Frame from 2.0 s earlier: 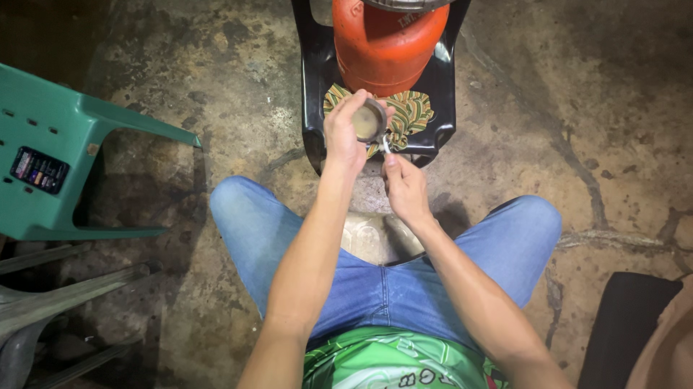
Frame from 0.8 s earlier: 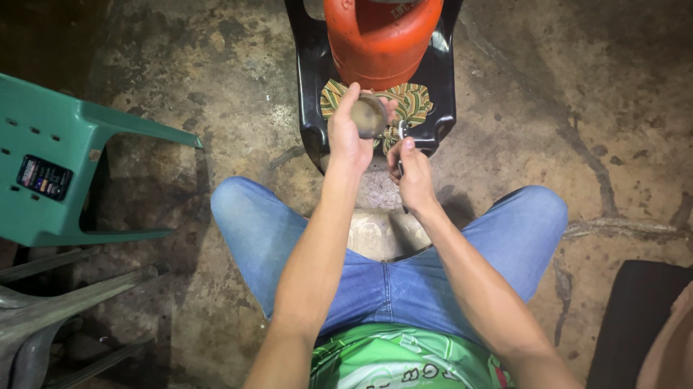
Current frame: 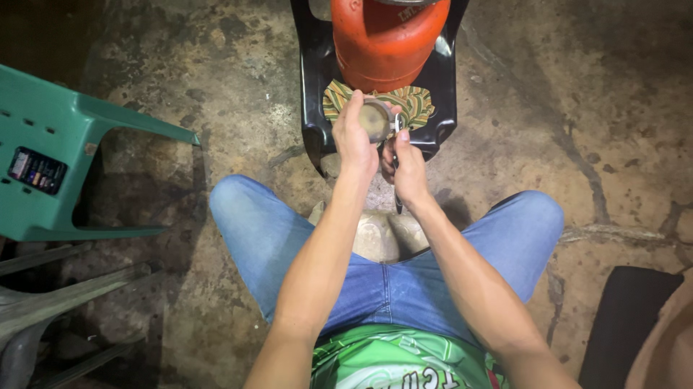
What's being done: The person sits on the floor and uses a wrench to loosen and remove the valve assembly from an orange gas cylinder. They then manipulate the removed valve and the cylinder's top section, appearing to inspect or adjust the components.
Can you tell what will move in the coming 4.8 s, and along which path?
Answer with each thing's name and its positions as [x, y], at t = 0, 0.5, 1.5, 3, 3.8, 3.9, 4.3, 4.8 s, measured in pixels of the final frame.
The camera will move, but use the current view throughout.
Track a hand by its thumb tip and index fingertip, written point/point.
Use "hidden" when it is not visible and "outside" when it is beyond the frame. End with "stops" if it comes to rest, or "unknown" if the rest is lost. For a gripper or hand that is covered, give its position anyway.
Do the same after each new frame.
round gray metal burner cap: [374, 120] [376, 123] [380, 133] [378, 128] [354, 109] [359, 115] [367, 122] [378, 126]
black and white toothbrush: [396, 160] [398, 159] [407, 153] [405, 159] [402, 148] [405, 149] [401, 165] [414, 152]
left hand: [355, 93]/[372, 99] [360, 97]/[372, 102] [382, 103]/[378, 98] [363, 97]/[380, 92] [378, 108]/[366, 84] [345, 89]/[366, 85] [316, 92]/[384, 101] [332, 89]/[401, 107]
right hand: [409, 132]/[392, 164] [410, 132]/[394, 164] [413, 128]/[403, 162] [383, 147]/[387, 135] [399, 151]/[396, 164] [406, 150]/[397, 164] [402, 158]/[404, 165] [412, 155]/[411, 163]

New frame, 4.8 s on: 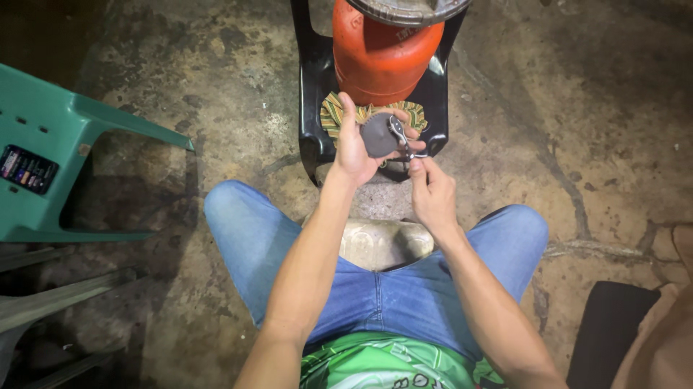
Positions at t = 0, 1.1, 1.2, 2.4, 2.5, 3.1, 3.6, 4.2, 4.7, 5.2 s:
round gray metal burner cap: [380, 135] [387, 142] [387, 143] [375, 131] [373, 132] [372, 126] [369, 127] [364, 123] [365, 127] [378, 140]
black and white toothbrush: [414, 161] [417, 162] [416, 167] [403, 172] [416, 159] [390, 177] [422, 162] [413, 168] [392, 167] [409, 150]
left hand: [337, 98]/[403, 118] [361, 97]/[412, 126] [362, 97]/[412, 128] [333, 90]/[396, 114] [335, 89]/[396, 115] [328, 89]/[387, 106] [326, 90]/[381, 108] [327, 91]/[368, 104] [329, 100]/[369, 106] [342, 109]/[396, 117]
right hand: [412, 164]/[410, 172] [415, 165]/[414, 174] [412, 168]/[411, 177] [401, 169]/[404, 180] [414, 161]/[413, 172] [389, 174]/[394, 184] [417, 162]/[422, 168] [411, 165]/[417, 173] [393, 164]/[396, 178] [408, 146]/[410, 160]

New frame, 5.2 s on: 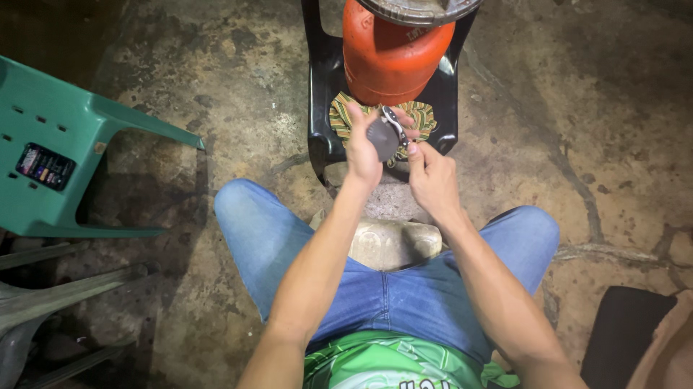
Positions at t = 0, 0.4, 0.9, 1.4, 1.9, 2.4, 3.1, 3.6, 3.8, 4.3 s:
black and white toothbrush: [413, 149] [412, 156] [405, 162] [400, 168] [412, 152] [434, 147] [443, 141] [424, 146] [422, 151] [421, 153]
left hand: [345, 108]/[399, 116] [319, 102]/[383, 110] [328, 103]/[393, 117] [335, 104]/[396, 123] [344, 103]/[401, 124] [357, 96]/[400, 119] [378, 102]/[401, 112] [373, 100]/[398, 112] [372, 99]/[396, 118] [382, 106]/[398, 119]
right hand: [411, 145]/[413, 159] [409, 157]/[414, 173] [403, 156]/[409, 171] [396, 164]/[401, 175] [410, 150]/[412, 163] [431, 142]/[427, 145] [411, 139]/[413, 136] [416, 140]/[413, 139] [415, 142]/[410, 149] [411, 144]/[412, 145]

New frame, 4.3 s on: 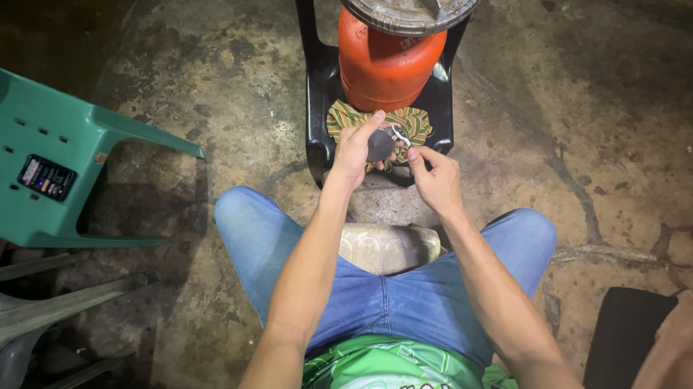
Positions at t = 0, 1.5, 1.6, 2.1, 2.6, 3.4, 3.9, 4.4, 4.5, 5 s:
round gray metal burner cap: [378, 145] [379, 149] [378, 149] [378, 150] [379, 149] [378, 152] [378, 159] [364, 139] [369, 140] [375, 142]
black and white toothbrush: [419, 159] [414, 162] [414, 162] [417, 158] [416, 159] [417, 158] [412, 164] [400, 175] [402, 167] [411, 163]
left hand: [379, 114]/[395, 126] [378, 116]/[391, 128] [378, 116]/[391, 129] [379, 118]/[390, 134] [375, 112]/[389, 127] [364, 109]/[391, 132] [384, 125]/[389, 150] [338, 104]/[376, 120] [341, 108]/[381, 125] [352, 112]/[389, 125]
right hand: [409, 150]/[410, 151] [408, 155]/[398, 166] [408, 156]/[398, 164] [407, 152]/[407, 153] [406, 150]/[407, 151] [405, 153]/[408, 152] [401, 159]/[403, 160] [386, 169]/[393, 165] [388, 165]/[394, 161] [395, 160]/[401, 161]

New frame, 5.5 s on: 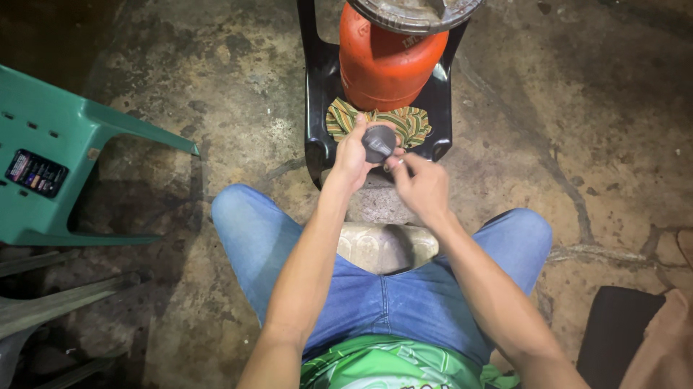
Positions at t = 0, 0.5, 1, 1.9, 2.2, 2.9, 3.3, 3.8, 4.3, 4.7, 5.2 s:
black and white toothbrush: [405, 166] [408, 162] [413, 162] [408, 176] [406, 174] [419, 167] [413, 176] [398, 170] [419, 143] [391, 190] [379, 182]
left hand: [356, 114]/[391, 127] [355, 111]/[392, 125] [347, 109]/[394, 125] [335, 103]/[385, 119] [345, 108]/[392, 131] [347, 110]/[390, 125] [366, 116]/[386, 127] [377, 123]/[391, 119] [363, 110]/[397, 114] [362, 112]/[393, 119] [370, 111]/[397, 119]
right hand: [391, 160]/[396, 159] [396, 154]/[403, 159] [397, 154]/[404, 158] [400, 169]/[406, 172] [395, 167]/[403, 171] [405, 162]/[410, 166] [391, 169]/[392, 169] [382, 170]/[386, 159] [407, 151]/[415, 147] [387, 180]/[388, 195] [381, 173]/[372, 195]

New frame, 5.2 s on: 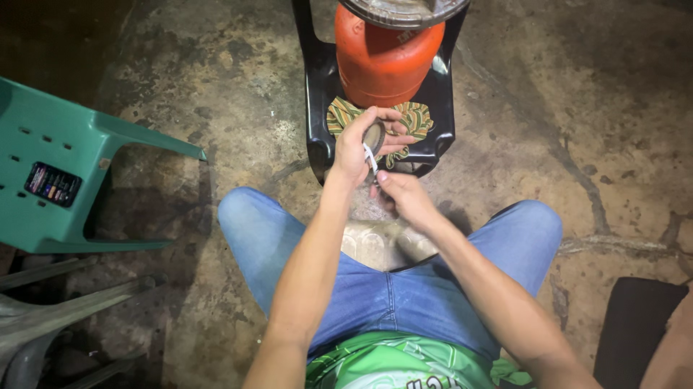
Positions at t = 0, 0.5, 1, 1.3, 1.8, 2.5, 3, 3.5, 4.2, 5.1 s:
round gray metal burner cap: [374, 139] [380, 153] [372, 144] [363, 137] [370, 140] [368, 146] [375, 157] [370, 151] [371, 150] [361, 138]
black and white toothbrush: [380, 182] [426, 128] [417, 145] [390, 185] [383, 183] [406, 165] [422, 133] [419, 146] [412, 139] [380, 182]
left hand: [368, 111]/[395, 117] [383, 124]/[404, 133] [369, 110]/[393, 121] [350, 109]/[380, 117] [365, 117]/[389, 115] [364, 118]/[388, 129] [378, 129]/[399, 134] [372, 122]/[393, 132] [359, 116]/[392, 123] [349, 117]/[373, 118]
right hand: [381, 173]/[373, 195] [415, 133]/[420, 121] [406, 148]/[417, 144] [387, 174]/[384, 196] [387, 161]/[374, 179] [393, 171]/[398, 170] [415, 141]/[420, 129] [408, 152]/[418, 146] [403, 144]/[408, 136] [377, 178]/[384, 195]

